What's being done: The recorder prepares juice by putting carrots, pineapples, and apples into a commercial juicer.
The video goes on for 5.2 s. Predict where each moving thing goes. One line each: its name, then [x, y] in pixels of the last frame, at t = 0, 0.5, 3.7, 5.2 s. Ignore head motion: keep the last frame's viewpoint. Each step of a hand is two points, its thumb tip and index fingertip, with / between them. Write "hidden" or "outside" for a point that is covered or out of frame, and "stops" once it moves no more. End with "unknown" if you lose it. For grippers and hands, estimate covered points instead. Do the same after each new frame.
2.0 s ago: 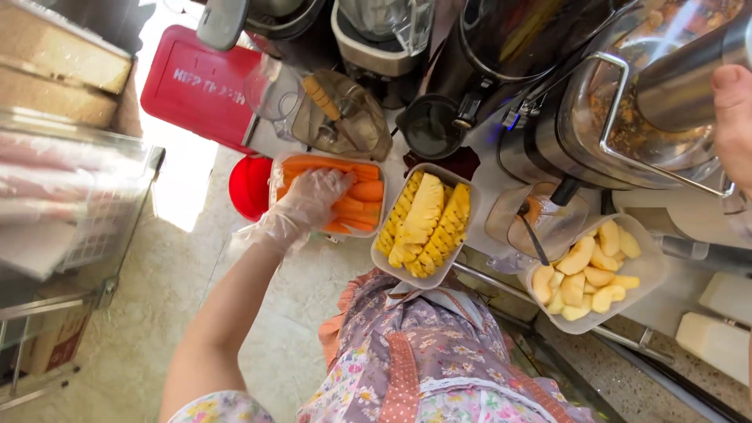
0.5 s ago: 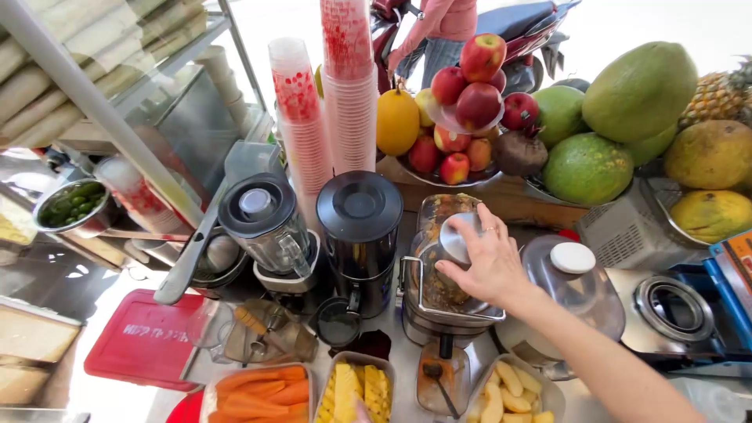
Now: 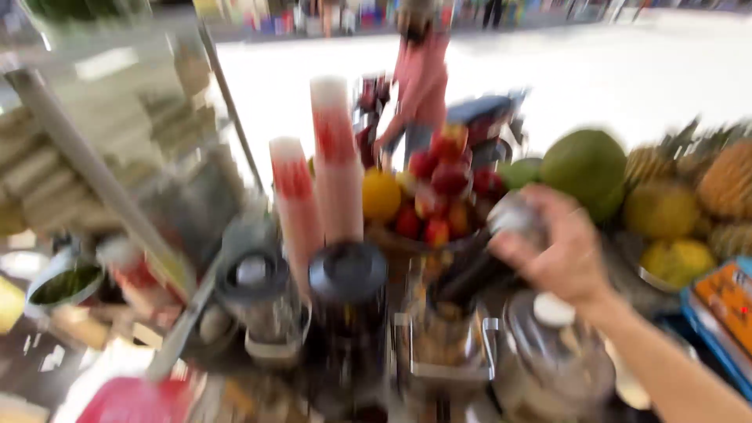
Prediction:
black juicer pusher with steel cap: [488, 249] [574, 284] [441, 341] [429, 322]
long pineapple wedge: outside [344, 405] hidden hidden
right hand: [500, 244]/[522, 197] [645, 270]/[620, 262] [434, 346]/[434, 315] [423, 340]/[416, 299]

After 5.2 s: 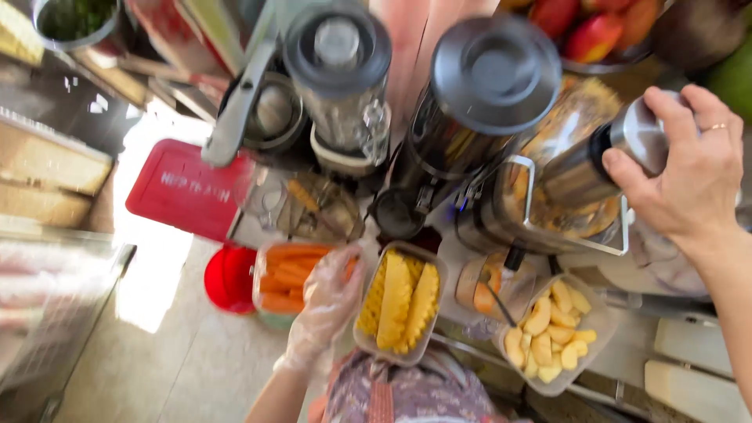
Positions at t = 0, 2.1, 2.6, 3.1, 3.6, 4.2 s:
black juicer pusher with steel cap: [646, 135] hidden hidden outside [659, 124] [634, 150]
handful of carrot sticks: hidden [301, 257] [629, 120] hidden hidden hidden
left hand: [362, 267]/[357, 249] [300, 261]/[296, 248] [683, 123]/[682, 82] [653, 167]/[698, 96] [443, 238]/[446, 213] [401, 267]/[401, 248]

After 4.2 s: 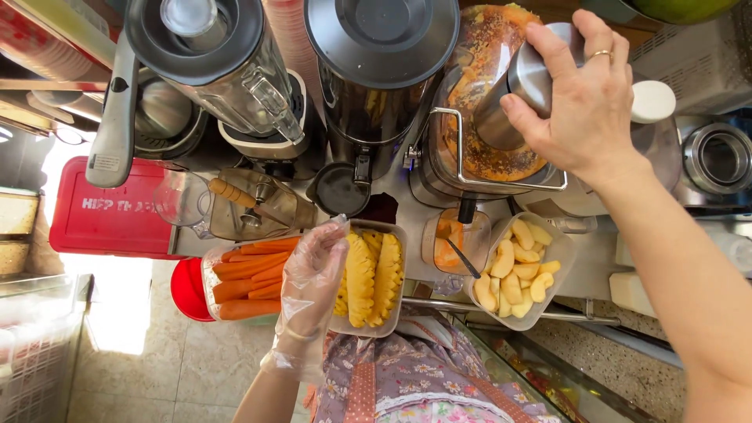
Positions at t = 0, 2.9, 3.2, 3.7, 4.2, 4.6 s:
black juicer pusher with steel cap: [548, 68] [641, 8] [568, 23] [540, 34] [552, 43] [552, 43]
small dark measuring cup: [341, 189] [341, 189] [341, 189] [341, 189] [341, 189] [334, 169]
left hand: [343, 249]/[338, 229] [504, 112]/[506, 43] [322, 199]/[313, 170] [330, 203]/[277, 186] [347, 311]/[359, 306] [349, 314]/[357, 296]
right hand: [513, 95]/[533, 22] outside [562, 24]/outside [509, 65]/outside [381, 205]/[367, 183] [360, 192]/[354, 180]

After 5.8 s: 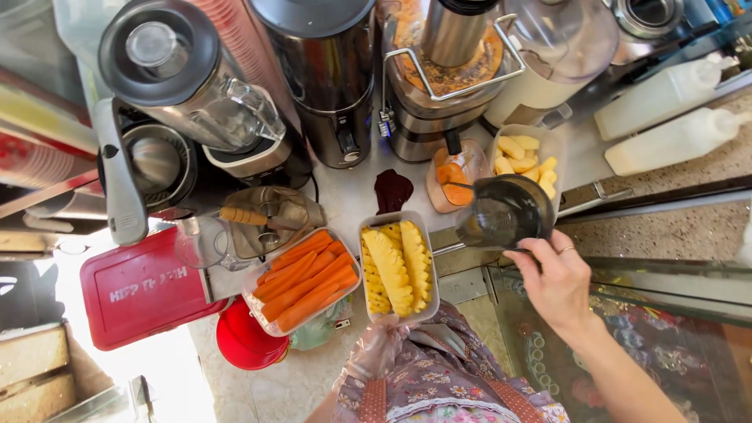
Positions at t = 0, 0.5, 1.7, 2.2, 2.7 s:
small dark measuring cup: [508, 213] [564, 185] [424, 177] [352, 194] [353, 180]
clear tub of pineapple wedges: [398, 268] [391, 250] [426, 280] [418, 273] [419, 270]
left hand: [396, 321]/[397, 310] [396, 300]/[393, 284] [417, 331]/[416, 319] [407, 327]/[408, 317] [405, 317]/[406, 313]
right hand: [512, 254]/[520, 244] [574, 218]/[580, 210] [460, 205]/[451, 193] [379, 211]/[375, 203] [393, 192]/[390, 175]

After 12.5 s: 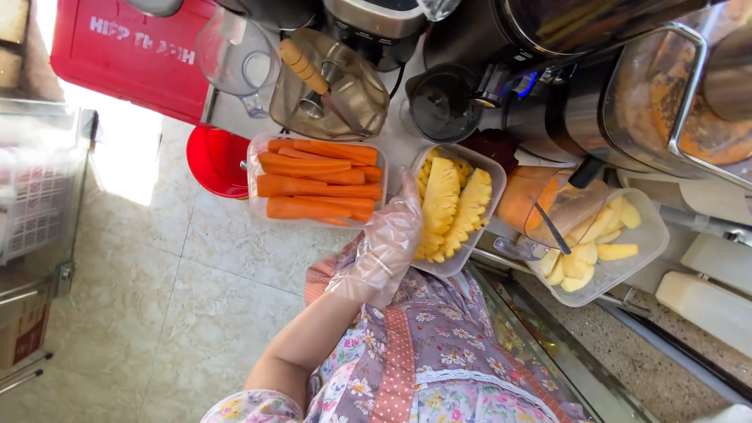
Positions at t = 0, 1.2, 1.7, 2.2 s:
single carrot stick: [303, 168] [304, 164] [295, 158] [318, 153]
left hand: [407, 199]/[400, 183] [315, 209]/[324, 185] [295, 183]/[303, 173] [289, 178]/[308, 153]

